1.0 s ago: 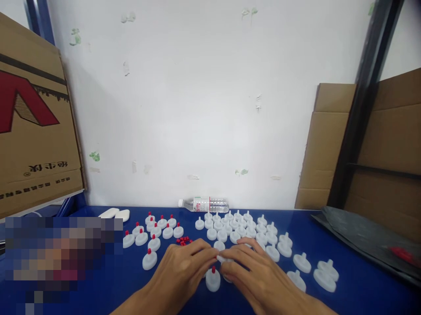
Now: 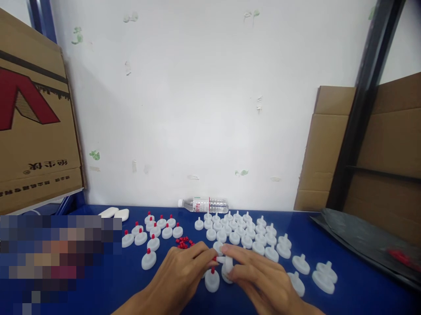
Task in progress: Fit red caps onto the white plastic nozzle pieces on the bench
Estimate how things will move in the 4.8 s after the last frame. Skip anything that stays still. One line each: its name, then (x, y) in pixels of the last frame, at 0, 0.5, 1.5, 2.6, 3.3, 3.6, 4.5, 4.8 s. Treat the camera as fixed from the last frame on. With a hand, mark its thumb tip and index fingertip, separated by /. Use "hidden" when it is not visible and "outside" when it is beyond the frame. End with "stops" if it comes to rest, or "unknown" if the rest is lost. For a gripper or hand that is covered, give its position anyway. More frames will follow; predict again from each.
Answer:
white plastic nozzle piece: (227, 263) (229, 278) (231, 240) (231, 244) stops
white plastic nozzle piece: hidden (244, 254) hidden (243, 254) (238, 249) (237, 251) (234, 248) (229, 263)
small red cap: (215, 259) (216, 274) (231, 231) (232, 237) stops
left hand: (214, 260)/(217, 263) (214, 277)/(218, 287) (189, 243)/(190, 250) (191, 259)/(192, 265) (189, 257)/(186, 267) (157, 314)/(169, 286) (192, 250)/(185, 256) (214, 267)/(214, 262)
right hand: (239, 274)/(230, 278) (248, 288)/(236, 300) (235, 252)/(224, 235) (241, 256)/(244, 250) (240, 252)/(232, 240) (237, 255)/(231, 242) (237, 256)/(227, 241) (231, 267)/(223, 250)

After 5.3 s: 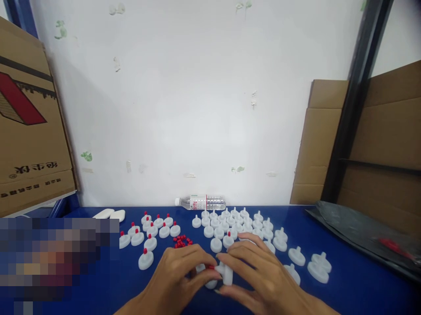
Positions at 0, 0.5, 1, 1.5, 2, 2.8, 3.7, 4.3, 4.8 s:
white plastic nozzle piece: (226, 273) (229, 273) (220, 274) (248, 238) (243, 253) stops
white plastic nozzle piece: hidden hidden hidden hidden hidden (223, 255) (228, 279) (231, 243) (235, 242)
small red cap: (212, 268) (214, 269) (208, 270) (239, 233) hidden hidden (243, 246) stops
small red cap: hidden hidden hidden hidden hidden (212, 256) (222, 245) (228, 238) (234, 236)
left hand: (220, 273)/(217, 268) (218, 271)/(209, 289) (215, 276)/(202, 279) (173, 271)/(176, 271) (180, 260)/(181, 265) (209, 260)/(221, 255) (211, 279)/(216, 291) (192, 237)/(202, 232) (194, 246)/(195, 253)
right hand: (223, 286)/(220, 260) (223, 296)/(219, 259) (223, 280)/(214, 264) (241, 236)/(238, 237) (246, 235)/(242, 241) (229, 267)/(222, 268) (229, 295)/(235, 294) (238, 254)/(228, 250) (241, 232)/(243, 247)

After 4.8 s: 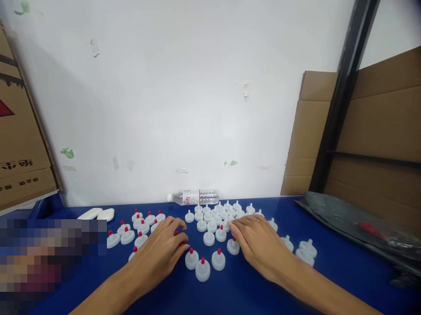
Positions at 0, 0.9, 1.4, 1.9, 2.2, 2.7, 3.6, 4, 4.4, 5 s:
white plastic nozzle piece: hidden (230, 214) (215, 244) (212, 258) (213, 262) (218, 271) (231, 220) stops
small red cap: (224, 230) (234, 226) stops
small red cap: hidden hidden (200, 248) (204, 255) (205, 260) (218, 236) (232, 212) hidden hidden hidden
left hand: (186, 241)/(187, 248) (185, 232)/(196, 231) (205, 248)/(203, 252) (207, 257)/(207, 258) (203, 262)/(203, 278) (207, 267)/(210, 285) (183, 237)/(182, 246) (183, 241)/(183, 247) (181, 240)/(183, 247) (183, 234)/(184, 240)
right hand: (233, 225)/(234, 240) (234, 218)/(227, 214) (221, 254)/(216, 254) (223, 267)/(216, 263) (228, 270)/(219, 276) (224, 281)/(228, 296) (234, 223)/(228, 219) (233, 225)/(230, 218) (232, 225)/(227, 220) (230, 231)/(221, 224)

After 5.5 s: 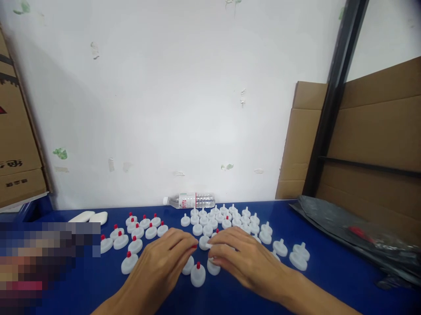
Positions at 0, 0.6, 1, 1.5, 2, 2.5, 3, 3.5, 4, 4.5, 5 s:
white plastic nozzle piece: (212, 246) (211, 259) (213, 261) (214, 270) (213, 269) (219, 218) (222, 229) stops
white plastic nozzle piece: (204, 242) (204, 242) (204, 242) (204, 242) (204, 242) (204, 242) (204, 242) (204, 242) (204, 242) (210, 243) (213, 250)
small red cap: hidden (201, 259) (202, 258) (203, 266) (212, 233) (218, 211) (223, 223) stops
left hand: (191, 247)/(200, 247) (199, 262)/(206, 258) (199, 261)/(205, 255) (198, 266)/(199, 285) (201, 264)/(200, 285) (174, 228)/(176, 237) (176, 246)/(177, 254) (176, 251)/(176, 259) (183, 238)/(189, 240) (192, 245)/(203, 239) (196, 253)/(208, 246)
right hand: (216, 261)/(210, 259) (211, 282)/(211, 271) (214, 268)/(207, 273) (226, 273)/(219, 291) (223, 270)/(212, 289) (227, 231)/(216, 214) (223, 238)/(216, 227) (225, 236)/(217, 232) (211, 256)/(199, 240) (211, 255)/(205, 255) (214, 265)/(211, 240)

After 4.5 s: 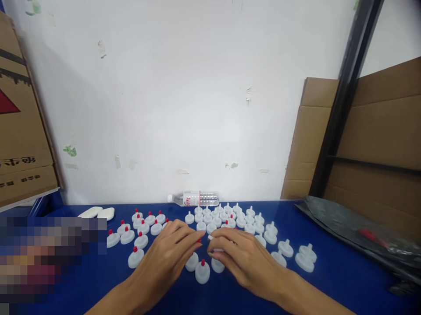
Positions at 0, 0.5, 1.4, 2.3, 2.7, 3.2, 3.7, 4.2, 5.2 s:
white plastic nozzle piece: (214, 241) (218, 248) (215, 260) (216, 252) (191, 225) (190, 241) stops
white plastic nozzle piece: hidden hidden hidden hidden hidden hidden (235, 225) (218, 246) (219, 260)
small red cap: (201, 239) hidden hidden (207, 250) (198, 241) (189, 234) stops
small red cap: hidden hidden hidden hidden hidden hidden hidden (197, 241) (206, 260)
left hand: (197, 243)/(208, 237) (201, 250)/(213, 243) (204, 261)/(205, 279) (211, 248)/(206, 274) (183, 225)/(188, 224) (186, 230)/(189, 231) (175, 256)/(175, 261) (201, 240)/(200, 244) (204, 263)/(203, 281)
right hand: (216, 253)/(210, 253) (219, 263)/(217, 237) (220, 275)/(214, 263) (218, 270)/(208, 259) (242, 215)/(242, 216) (242, 227)/(246, 231) (232, 229)/(228, 222) (227, 258)/(215, 251) (230, 268)/(229, 283)

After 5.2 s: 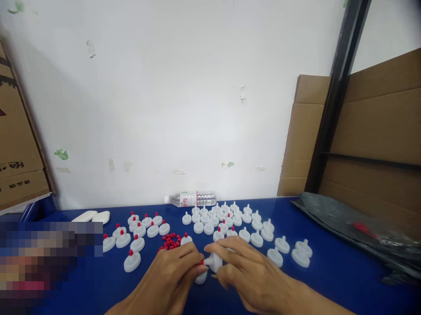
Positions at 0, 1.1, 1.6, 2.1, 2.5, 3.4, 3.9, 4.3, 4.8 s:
white plastic nozzle piece: (214, 261) (200, 255) (200, 255) (200, 255) (200, 255) (200, 255) (200, 255) (200, 255) hidden
white plastic nozzle piece: (209, 227) (209, 227) (209, 227) (209, 227) (207, 230) hidden hidden hidden (207, 241)
small red cap: (202, 262) (202, 245) (202, 245) (202, 245) (202, 245) hidden hidden hidden hidden
small red cap: hidden hidden hidden hidden (176, 237) (197, 242) (199, 243) (201, 245) (205, 248)
left hand: (199, 264)/(199, 283) (191, 238)/(199, 230) (174, 241)/(167, 252) (162, 260)/(160, 265) (176, 236)/(175, 246) (191, 244)/(198, 241) (193, 244)/(200, 242) (189, 245)/(203, 241) (207, 248)/(203, 231)
right hand: (225, 268)/(224, 284) (221, 251)/(213, 249) (216, 266)/(202, 252) (213, 242)/(204, 229) (214, 241)/(204, 230) (216, 272)/(193, 249) (215, 268)/(192, 247) (214, 263)/(193, 243) (217, 259)/(204, 256)

